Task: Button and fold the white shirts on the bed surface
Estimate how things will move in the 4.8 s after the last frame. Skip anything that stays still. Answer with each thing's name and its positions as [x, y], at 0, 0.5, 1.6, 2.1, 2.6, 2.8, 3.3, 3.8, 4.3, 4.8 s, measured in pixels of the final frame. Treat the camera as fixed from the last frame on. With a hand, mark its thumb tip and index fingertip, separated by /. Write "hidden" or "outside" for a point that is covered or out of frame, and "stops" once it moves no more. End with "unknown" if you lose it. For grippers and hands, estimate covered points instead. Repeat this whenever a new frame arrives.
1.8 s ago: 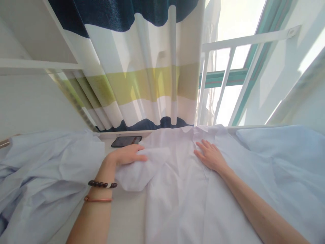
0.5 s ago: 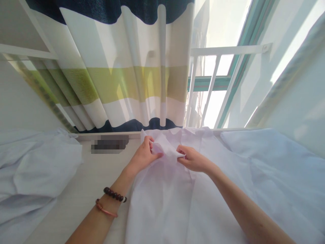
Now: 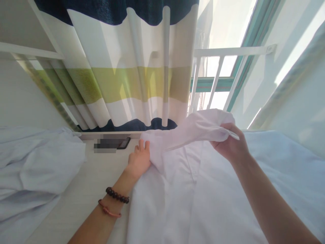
left hand: [147, 159]/[149, 145] [141, 164]/[138, 155] [131, 154]/[137, 146] [134, 152]/[133, 157] [150, 148]/[146, 141] [146, 145]/[143, 144] [130, 133]/[129, 134] [133, 169]/[137, 150] [139, 155]/[138, 151] [134, 164]/[135, 156]
right hand: [219, 125]/[217, 121] [227, 142]/[219, 133] [225, 160]/[216, 159] [218, 156]/[214, 158] [200, 161]/[198, 160] [201, 161]/[200, 162] [206, 151]/[207, 155] [217, 135]/[214, 139] [234, 155]/[234, 160] [267, 200]/[273, 205]

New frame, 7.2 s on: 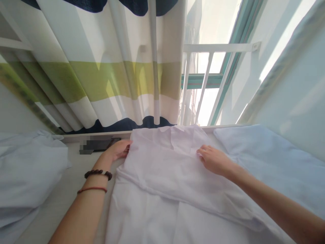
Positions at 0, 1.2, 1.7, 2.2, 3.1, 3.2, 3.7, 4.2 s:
left hand: [139, 141]/[136, 145] [142, 138]/[137, 136] [140, 152]/[137, 146] unknown
right hand: [202, 155]/[200, 158] [177, 141]/[175, 138] [184, 145]/[186, 143] [200, 146]/[201, 139] [197, 138]/[202, 132] [197, 139]/[201, 133] [201, 160]/[198, 151] [225, 166]/[215, 166]

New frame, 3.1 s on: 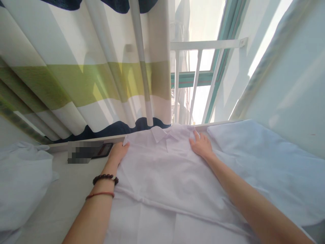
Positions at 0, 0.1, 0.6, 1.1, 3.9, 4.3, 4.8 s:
white collared shirt: [172, 188] [172, 189] [174, 189] [177, 190] [178, 201] stops
left hand: [131, 144]/[129, 147] [130, 145]/[128, 148] [162, 164]/[162, 152] [179, 212]/[185, 199] [106, 186]/[111, 185] [105, 184]/[108, 179] [128, 173]/[131, 173]
right hand: [191, 138]/[195, 131] [191, 139]/[195, 132] [195, 161]/[192, 151] [217, 165]/[208, 165] [242, 205]/[240, 197] [249, 196]/[249, 193] [221, 177]/[223, 175]

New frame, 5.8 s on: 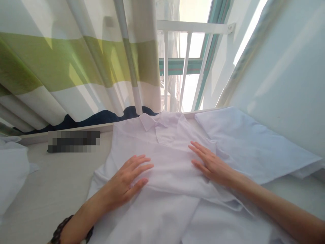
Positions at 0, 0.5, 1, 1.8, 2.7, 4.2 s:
white collared shirt: [165, 180] [163, 179] [165, 177] [163, 180] [165, 177] [164, 168]
left hand: [144, 176]/[153, 165] [153, 222]/[163, 190] [142, 142]/[140, 135] [141, 145]/[141, 140] [141, 146]/[141, 140] [131, 141]/[132, 136]

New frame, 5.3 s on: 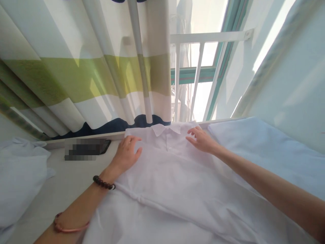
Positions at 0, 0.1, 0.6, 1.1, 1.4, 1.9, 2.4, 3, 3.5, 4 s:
white collared shirt: [173, 186] [174, 192] [173, 200] [170, 186] [173, 189] [175, 198] [175, 202] stops
left hand: [140, 147]/[141, 141] [145, 179]/[146, 177] [139, 187]/[143, 179] [130, 136]/[126, 132] [127, 143]/[125, 139] [114, 166]/[113, 163] [108, 169]/[105, 163] [101, 190]/[95, 195] [97, 203]/[107, 196] [143, 212]/[161, 195]
right hand: [188, 137]/[188, 134] [193, 158]/[192, 155] [195, 140]/[196, 133] [199, 126]/[198, 124] [205, 129]/[203, 124] [216, 137]/[212, 136] [228, 154]/[216, 148] [243, 182]/[239, 181] [247, 190]/[238, 181] [195, 189]/[185, 174]

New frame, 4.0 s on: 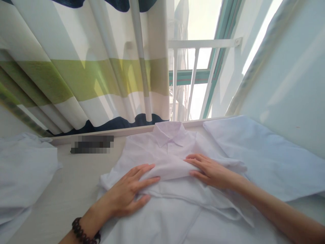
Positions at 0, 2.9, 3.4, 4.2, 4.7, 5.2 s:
right hand: [190, 174]/[182, 163] [199, 170]/[193, 171] [199, 171]/[194, 171] [199, 171]/[193, 172] [199, 171]/[193, 171] [178, 175]/[184, 177]

